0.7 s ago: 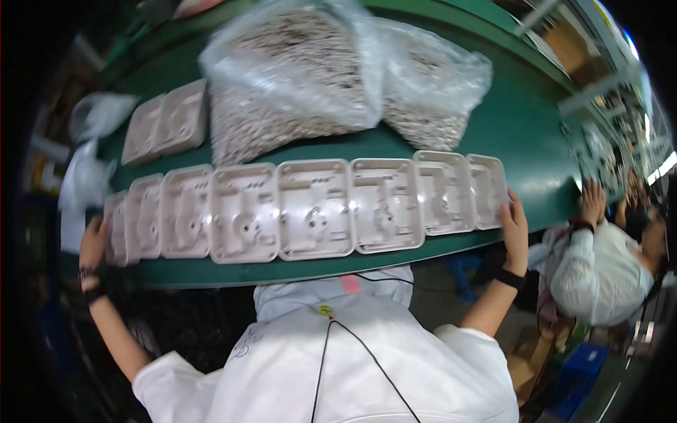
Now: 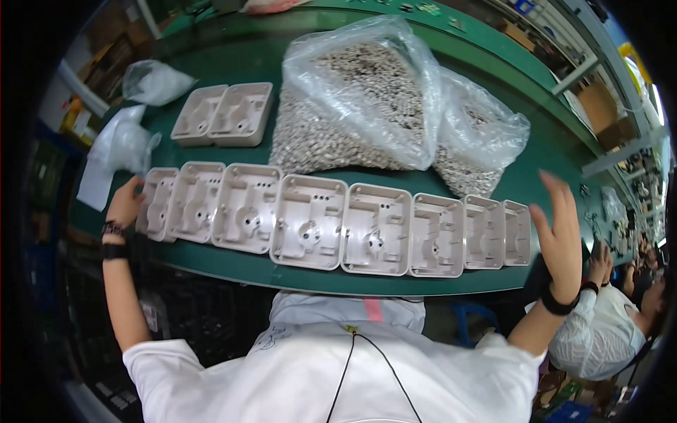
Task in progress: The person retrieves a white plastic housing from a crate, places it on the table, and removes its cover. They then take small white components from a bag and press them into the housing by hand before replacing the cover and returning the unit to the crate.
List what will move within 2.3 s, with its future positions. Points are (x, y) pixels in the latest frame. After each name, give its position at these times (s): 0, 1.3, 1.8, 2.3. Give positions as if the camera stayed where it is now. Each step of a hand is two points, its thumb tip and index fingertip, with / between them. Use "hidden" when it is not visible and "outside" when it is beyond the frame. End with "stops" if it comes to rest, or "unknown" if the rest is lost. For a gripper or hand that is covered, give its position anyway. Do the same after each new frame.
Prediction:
left hand: (140, 198)/(138, 187) (151, 197)/(145, 184) (96, 142)/(95, 123) (291, 95)/(320, 86)
right hand: (531, 209)/(539, 182) (343, 89)/(332, 69) (368, 88)/(361, 77) (363, 56)/(379, 55)

